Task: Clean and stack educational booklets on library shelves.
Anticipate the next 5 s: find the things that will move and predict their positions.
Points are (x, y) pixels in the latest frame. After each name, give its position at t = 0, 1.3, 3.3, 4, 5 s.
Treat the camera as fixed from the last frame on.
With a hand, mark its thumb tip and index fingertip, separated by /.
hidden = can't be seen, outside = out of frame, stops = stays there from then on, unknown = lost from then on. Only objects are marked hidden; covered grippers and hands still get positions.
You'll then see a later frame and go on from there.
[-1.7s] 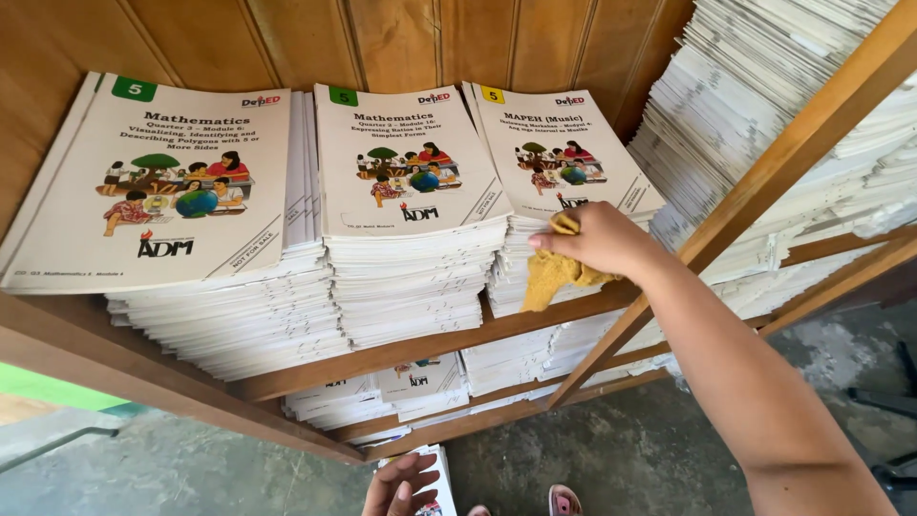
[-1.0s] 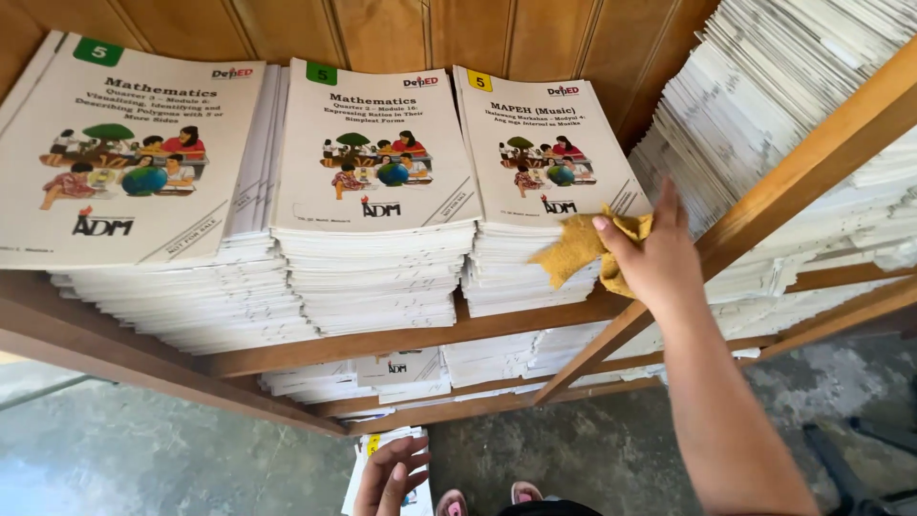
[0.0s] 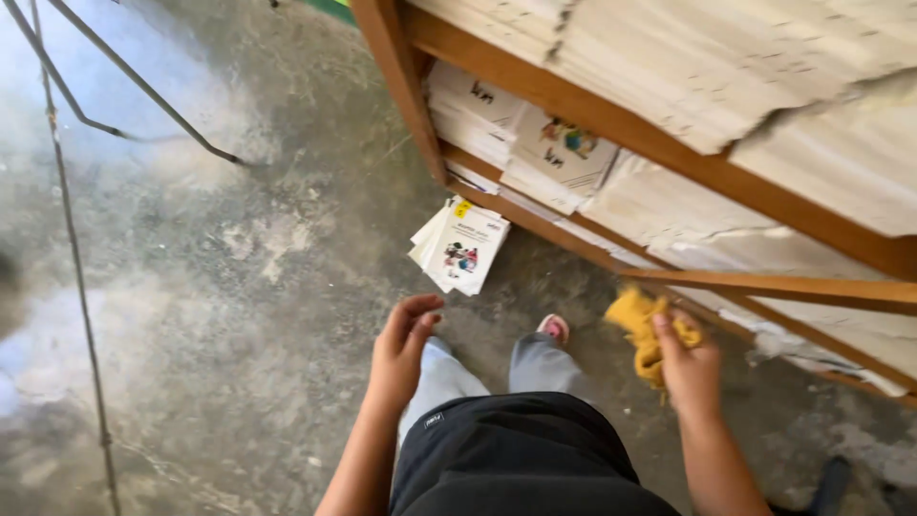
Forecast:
yellow cleaning cloth: (648, 333) (516, 259) (516, 224) (481, 238) (467, 256)
MAPEH (Arts) booklet bundle: (467, 248) (473, 247) (471, 272) (445, 236) (497, 248)
left hand: (430, 314)/(435, 297) (447, 262)/(436, 251) (453, 281)/(464, 255) (400, 222)/(427, 214) (460, 282)/(459, 278)
right hand: (661, 311)/(669, 310) (521, 244)/(524, 248) (510, 225)/(518, 214) (480, 250)/(484, 240) (466, 258)/(470, 248)

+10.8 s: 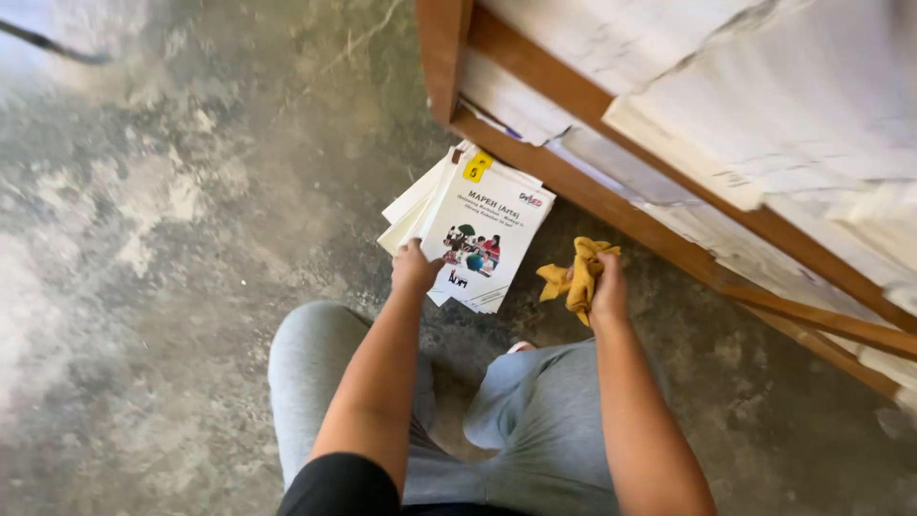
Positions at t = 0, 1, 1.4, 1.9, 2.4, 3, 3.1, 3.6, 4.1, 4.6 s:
yellow cleaning cloth: (576, 278) (572, 245) (562, 293) hidden hidden hidden hidden hidden hidden hidden
MAPEH (Arts) booklet: (481, 236) (493, 240) (480, 291) hidden hidden hidden hidden hidden hidden hidden
left hand: (444, 261)/(418, 241) (462, 254)/(461, 228) (426, 335)/(412, 282) unknown
right hand: (598, 249)/(582, 255) (593, 212)/(585, 206) (545, 277)/(562, 269) unknown

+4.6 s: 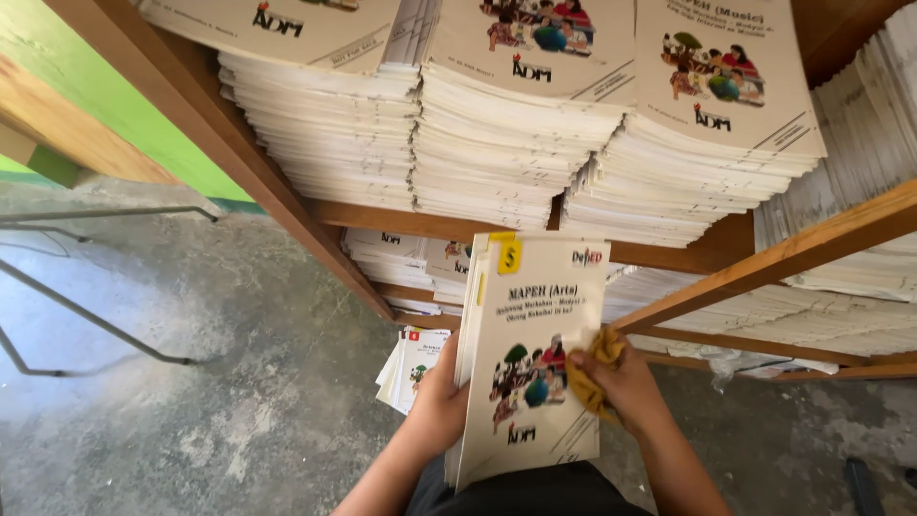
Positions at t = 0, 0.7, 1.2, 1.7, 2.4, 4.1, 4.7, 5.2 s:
yellow cleaning cloth: (593, 373) (556, 378) (525, 378) (457, 318) (591, 390) (456, 65) (416, 33) (407, 393)
MAPEH (Arts) booklet: (534, 358) (496, 301) (505, 333) (552, 345) (509, 337) (540, 2) outside (533, 41)
left hand: (485, 377)/(476, 328) (468, 343)/(446, 310) (454, 409)/(492, 363) (502, 402)/(507, 367) (494, 387)/(491, 363) unknown
right hand: (576, 353)/(590, 336) (534, 402)/(538, 371) (498, 408)/(490, 382) (461, 397)/(428, 351) (581, 363)/(579, 353) (481, 86)/(470, 46) (413, 28)/outside (421, 377)/(411, 363)

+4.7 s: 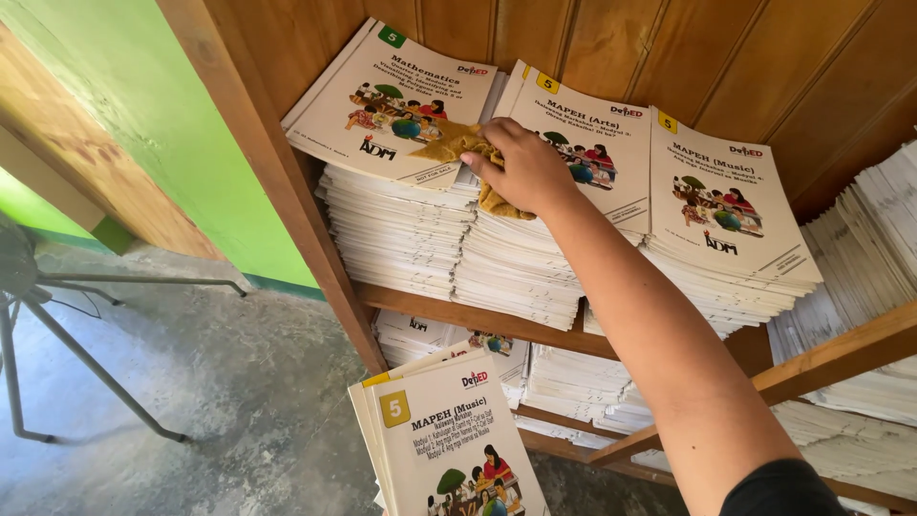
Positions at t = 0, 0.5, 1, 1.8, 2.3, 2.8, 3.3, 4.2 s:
yellow cleaning cloth: (470, 161) (431, 477) (531, 458) (635, 483) (713, 509) (617, 505) (608, 465) outside
MAPEH (Arts) booklet: (576, 151) (572, 169) stops
MAPEH (Music) modules 1-3 booklet: hidden (496, 420) (535, 455) (563, 475) (640, 467) (608, 445) (597, 438) (566, 437)
MAPEH (Music) module 6 booklet bundle: hidden hidden (472, 364) (474, 390) (531, 441) outside outside (521, 367)
right hand: (469, 158)/(479, 138) (447, 460)/(437, 445) (526, 485)/(532, 422) (637, 470)/(648, 452) (723, 495)/(738, 492) outside (615, 473)/(611, 448) outside/(610, 478)

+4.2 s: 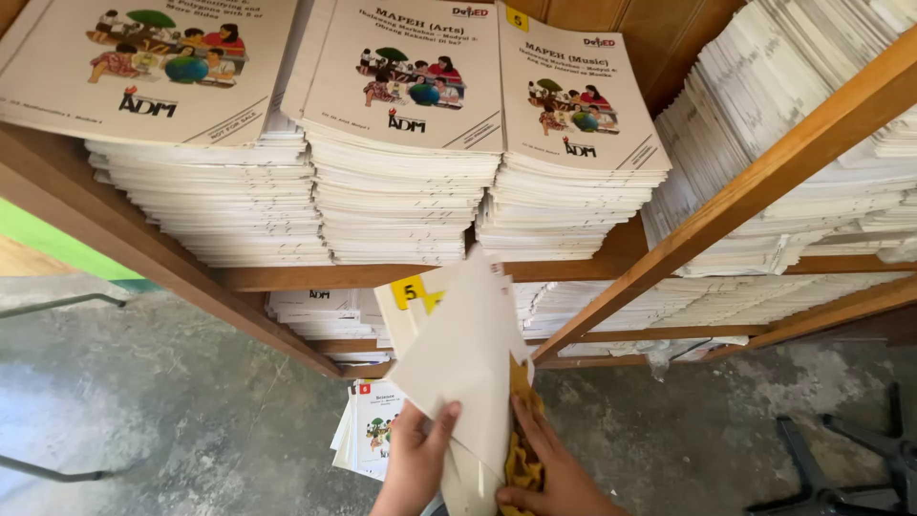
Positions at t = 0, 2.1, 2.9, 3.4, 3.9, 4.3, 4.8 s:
yellow cleaning cloth: (521, 437) (559, 96) (422, 312) (411, 331) (490, 311) (535, 340) (526, 425)
MAPEH (Music) modules 1-3 booklet: (466, 373) (589, 97) stops
MAPEH (Music) module 6 booklet bundle: (413, 315) (418, 383) (438, 399) (469, 408) (459, 396) (479, 406) (467, 359)
left hand: (452, 407)/(453, 393) (376, 438)/(359, 404) (413, 423)/(394, 389) (451, 442)/(432, 396) (421, 432)/(407, 391) (430, 428)/(414, 382) (397, 401)/(379, 375)
right hand: (495, 492)/(518, 394) (503, 176)/(506, 96) (420, 318)/(408, 275) (374, 327)/(388, 321) (467, 267)/(469, 264) (529, 307)/(527, 297) (525, 394)/(528, 386)

